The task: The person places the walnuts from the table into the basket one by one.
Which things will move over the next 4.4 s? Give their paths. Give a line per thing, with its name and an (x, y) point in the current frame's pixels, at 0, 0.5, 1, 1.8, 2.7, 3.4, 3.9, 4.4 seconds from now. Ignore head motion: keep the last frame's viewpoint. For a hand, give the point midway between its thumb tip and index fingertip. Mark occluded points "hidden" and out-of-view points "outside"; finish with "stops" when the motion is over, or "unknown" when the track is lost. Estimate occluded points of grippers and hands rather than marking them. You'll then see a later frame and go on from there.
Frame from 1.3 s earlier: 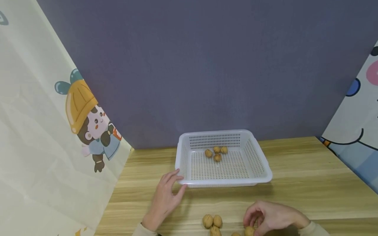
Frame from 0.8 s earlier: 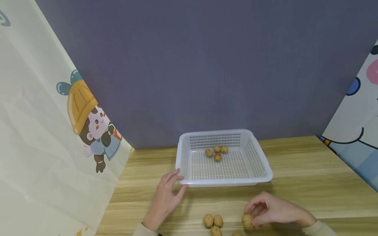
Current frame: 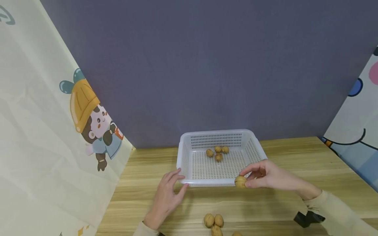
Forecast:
brown walnut: (240, 182) (237, 149) (228, 130) (211, 142) (213, 157) (220, 166) stops
right hand: (247, 181) (242, 148) (232, 130) (214, 142) (215, 158) (214, 149) (224, 153) (232, 201)

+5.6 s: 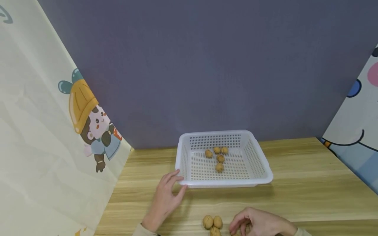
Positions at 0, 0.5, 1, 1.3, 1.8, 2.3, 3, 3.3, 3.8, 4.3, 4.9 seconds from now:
brown walnut: (235, 235) (236, 233) (235, 222) (236, 209) (233, 180) (226, 155) (213, 137) (212, 141) (209, 154) (212, 160) (212, 161)
right hand: outside outside (240, 223) (241, 210) (239, 180) (231, 154) (217, 137) (214, 142) (213, 154) (213, 159) (213, 152)

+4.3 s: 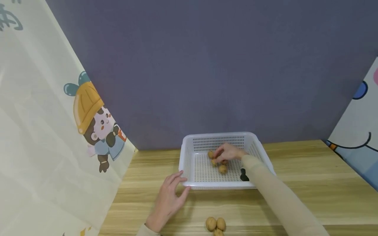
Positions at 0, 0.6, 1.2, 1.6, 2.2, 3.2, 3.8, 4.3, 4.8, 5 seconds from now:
brown walnut: (221, 224) (221, 224) (221, 224) (221, 224) (221, 224) (221, 225) (221, 224) (228, 208) (227, 197) (225, 180)
right hand: (216, 161) (216, 154) (213, 149) (217, 168) (222, 214) (223, 226) (224, 227) (232, 211) (231, 200) (229, 181)

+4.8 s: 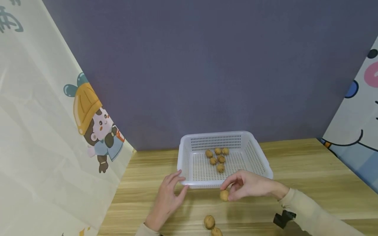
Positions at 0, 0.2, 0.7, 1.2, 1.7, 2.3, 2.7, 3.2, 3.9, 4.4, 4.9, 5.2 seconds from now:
brown walnut: (224, 195) (223, 178) (219, 143) (222, 137) (228, 147) (228, 155) (229, 157) (231, 159) stops
right hand: (228, 197) (226, 179) (223, 143) (224, 137) (230, 147) (231, 156) (232, 155) (223, 142) (210, 184) (209, 219) (209, 228) (209, 228)

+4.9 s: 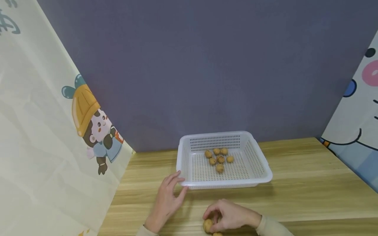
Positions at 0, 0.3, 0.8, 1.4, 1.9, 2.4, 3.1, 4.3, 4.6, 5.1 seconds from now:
brown walnut: (208, 225) (209, 224) (206, 214) (204, 193) (209, 159) (217, 143) (229, 146) (230, 152) stops
right hand: (209, 229) (209, 229) (208, 217) (207, 194) (211, 161) (219, 142) (232, 145) (233, 146) (228, 131) (214, 161)

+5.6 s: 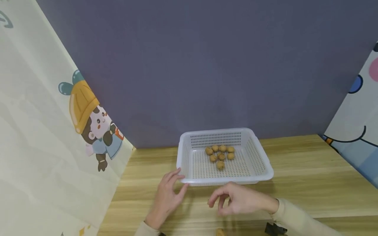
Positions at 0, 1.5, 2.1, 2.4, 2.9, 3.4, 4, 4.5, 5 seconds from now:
brown walnut: (221, 233) (220, 234) (221, 212) (220, 188) (216, 148) (217, 133) (226, 152) (228, 159) (227, 161)
right hand: (215, 214) outside (224, 215) (224, 190) (220, 149) (219, 134) (228, 152) (229, 159) (230, 161)

